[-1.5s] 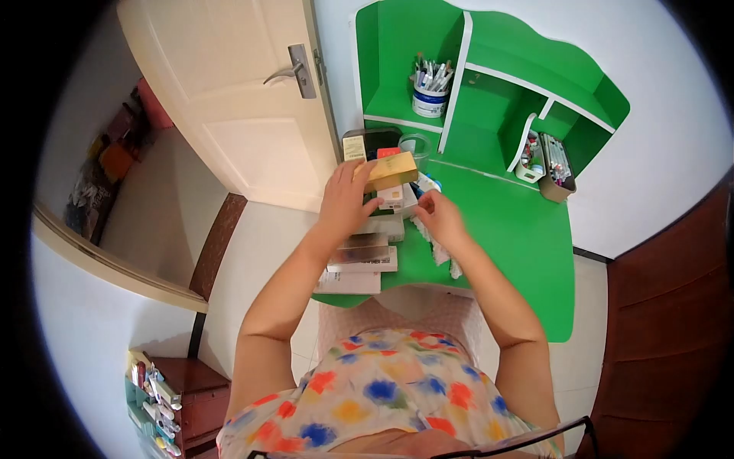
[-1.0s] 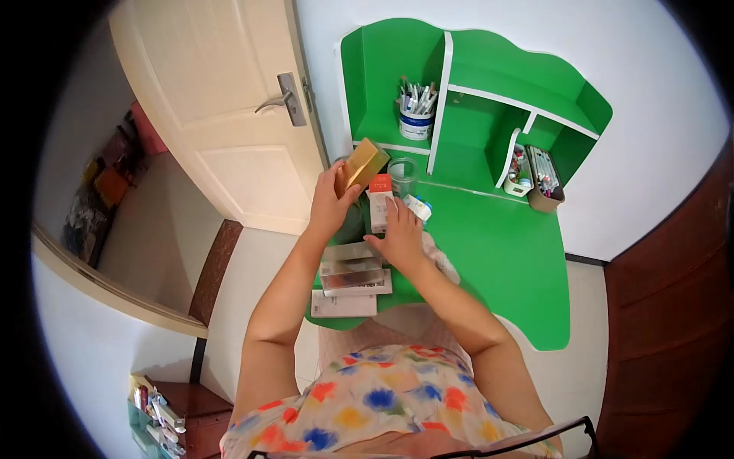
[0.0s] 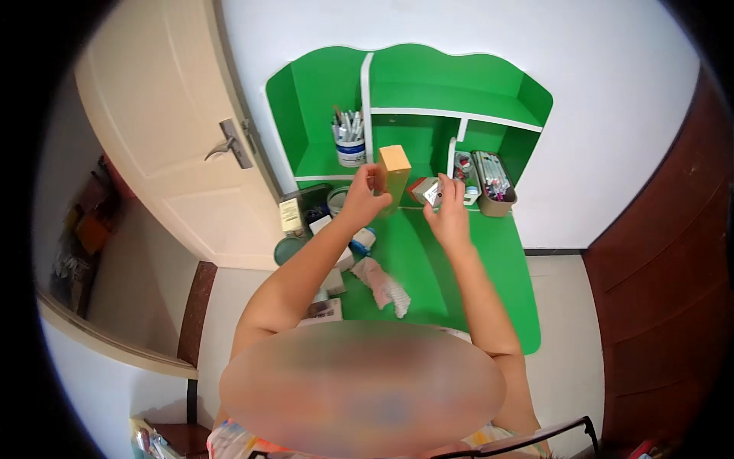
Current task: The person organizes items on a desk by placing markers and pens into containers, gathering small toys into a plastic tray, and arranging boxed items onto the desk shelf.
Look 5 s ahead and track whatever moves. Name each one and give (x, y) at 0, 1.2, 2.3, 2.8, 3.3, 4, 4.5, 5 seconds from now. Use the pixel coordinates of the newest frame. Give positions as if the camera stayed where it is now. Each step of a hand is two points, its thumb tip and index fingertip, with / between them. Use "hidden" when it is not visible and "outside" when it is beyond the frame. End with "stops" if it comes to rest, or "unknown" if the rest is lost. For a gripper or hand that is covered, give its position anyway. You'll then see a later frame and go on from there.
gold box: (393, 174) (425, 170) (423, 148) stops
white and orange box: (428, 192) (440, 171) (436, 149) stops
shiny silver box: (310, 304) (310, 304) (310, 304) (310, 304) (310, 304) (317, 299) (300, 298) (301, 254)
long pale gray box: (331, 281) (331, 281) (331, 281) (331, 281) (331, 281) (320, 284) (321, 284) (360, 249)
left hand: (390, 197)/(380, 172) (420, 194)/(411, 181) (420, 160)/(415, 157) (408, 168)/(410, 163) (299, 260)/(304, 241) (307, 318)/(303, 292) (295, 317)/(282, 291) (300, 275)/(287, 249)
right hand: (430, 202)/(442, 175) (424, 197)/(438, 181) (421, 170)/(429, 162) (402, 173)/(406, 153) (347, 259)/(344, 232) (335, 293)/(340, 268) (335, 295)/(332, 269) (392, 271)/(405, 246)

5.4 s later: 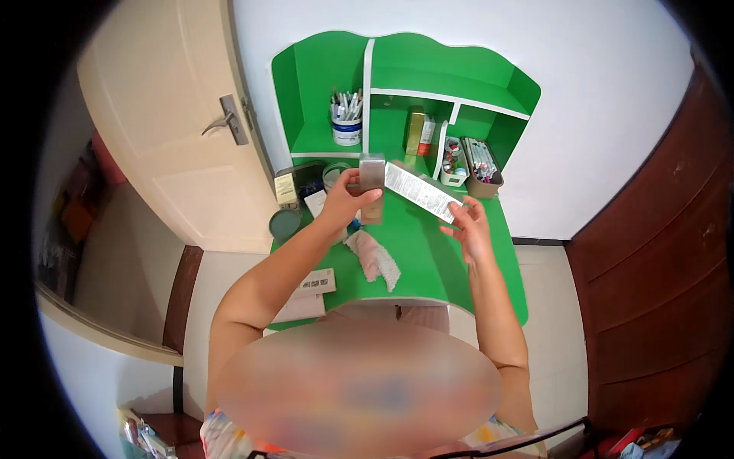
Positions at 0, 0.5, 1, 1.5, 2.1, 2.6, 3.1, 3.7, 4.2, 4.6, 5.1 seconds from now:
shiny silver box: (372, 187) (395, 158) (391, 158) (391, 157) (390, 143) (387, 132) stops
long pale gray box: (422, 193) (422, 156) (407, 147) (410, 148) (404, 137) (401, 130) stops
flat white box with black lettering: (310, 282) (310, 282) (310, 282) (310, 282) (310, 282) (310, 282) (310, 282) (310, 282) (309, 284) (312, 293) (326, 260)
flat pinkish white box: (299, 308) (299, 308) (299, 308) (299, 308) (299, 308) (299, 308) (299, 308) (299, 308) (306, 309) (312, 310) (309, 259)
left hand: (378, 191)/(366, 172) (399, 164)/(391, 150) (389, 163)/(379, 150) (397, 174)/(375, 162) (396, 161)/(378, 150) (394, 148)/(379, 144) (397, 140)/(401, 139) (305, 270)/(308, 230) (292, 325)/(296, 272) (298, 320)/(305, 274) (336, 284)/(310, 246)
right hand: (452, 204)/(461, 198) (432, 168)/(439, 145) (412, 152)/(427, 135) (407, 166)/(420, 161) (402, 156)/(408, 154) (399, 150)/(401, 146) (400, 139)/(400, 135) (330, 247)/(328, 214) (323, 299)/(317, 268) (328, 304)/(318, 274) (331, 296)/(329, 254)

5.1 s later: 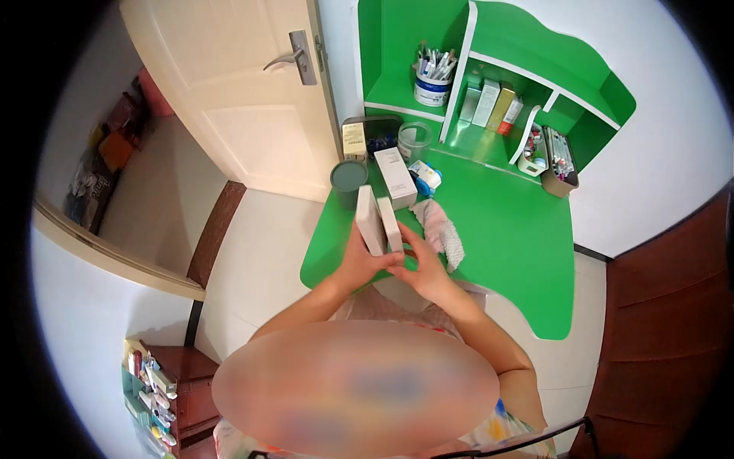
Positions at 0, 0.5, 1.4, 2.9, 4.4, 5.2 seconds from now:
flat white box with black lettering: (390, 225) (402, 229) (521, 200) (460, 105) stops
flat pinkish white box: (369, 220) (391, 236) (514, 199) (457, 100) (457, 99) (459, 94)
left hand: (401, 257)/(377, 208) (399, 269)/(384, 224) (493, 217)/(504, 178) (461, 120)/(459, 119) (464, 114)/(462, 114) (475, 127)/(463, 106)
right hand: (391, 269)/(399, 222) (406, 263)/(409, 231) (492, 215)/(510, 200) (456, 120)/(461, 116) (473, 101)/(473, 82) (482, 105)/(476, 94)

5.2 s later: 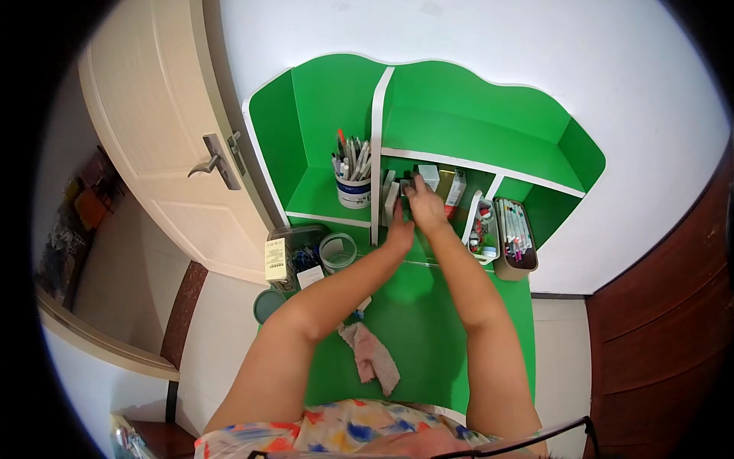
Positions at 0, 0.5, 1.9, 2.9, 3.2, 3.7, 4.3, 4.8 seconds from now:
flat white box with black lettering: (391, 201) (394, 199) (395, 181) (391, 193) stops
flat pinkish white box: (387, 189) (387, 191) (388, 182) (377, 206) stops
tall white square box: (310, 277) (310, 277) (310, 277) (310, 277) (310, 277) (321, 293) (339, 342) (327, 342)
small blue and white carton: (361, 306) (361, 306) (361, 306) (361, 306) (361, 306) (361, 306) (361, 306) (346, 295)
left hand: (410, 222)/(397, 197) (408, 224)/(402, 201) (393, 214)/(383, 203) (269, 292)/(276, 278) (286, 356)/(283, 336) (309, 369)/(302, 344) (337, 373)/(312, 326) (334, 371)/(306, 335)
right hand: (415, 196)/(408, 185) (417, 200)/(411, 190) (393, 205)/(391, 201) (359, 346)/(354, 322) (335, 360)/(339, 329) (318, 327)/(334, 293) (336, 336)/(335, 311) (350, 317)/(363, 280)

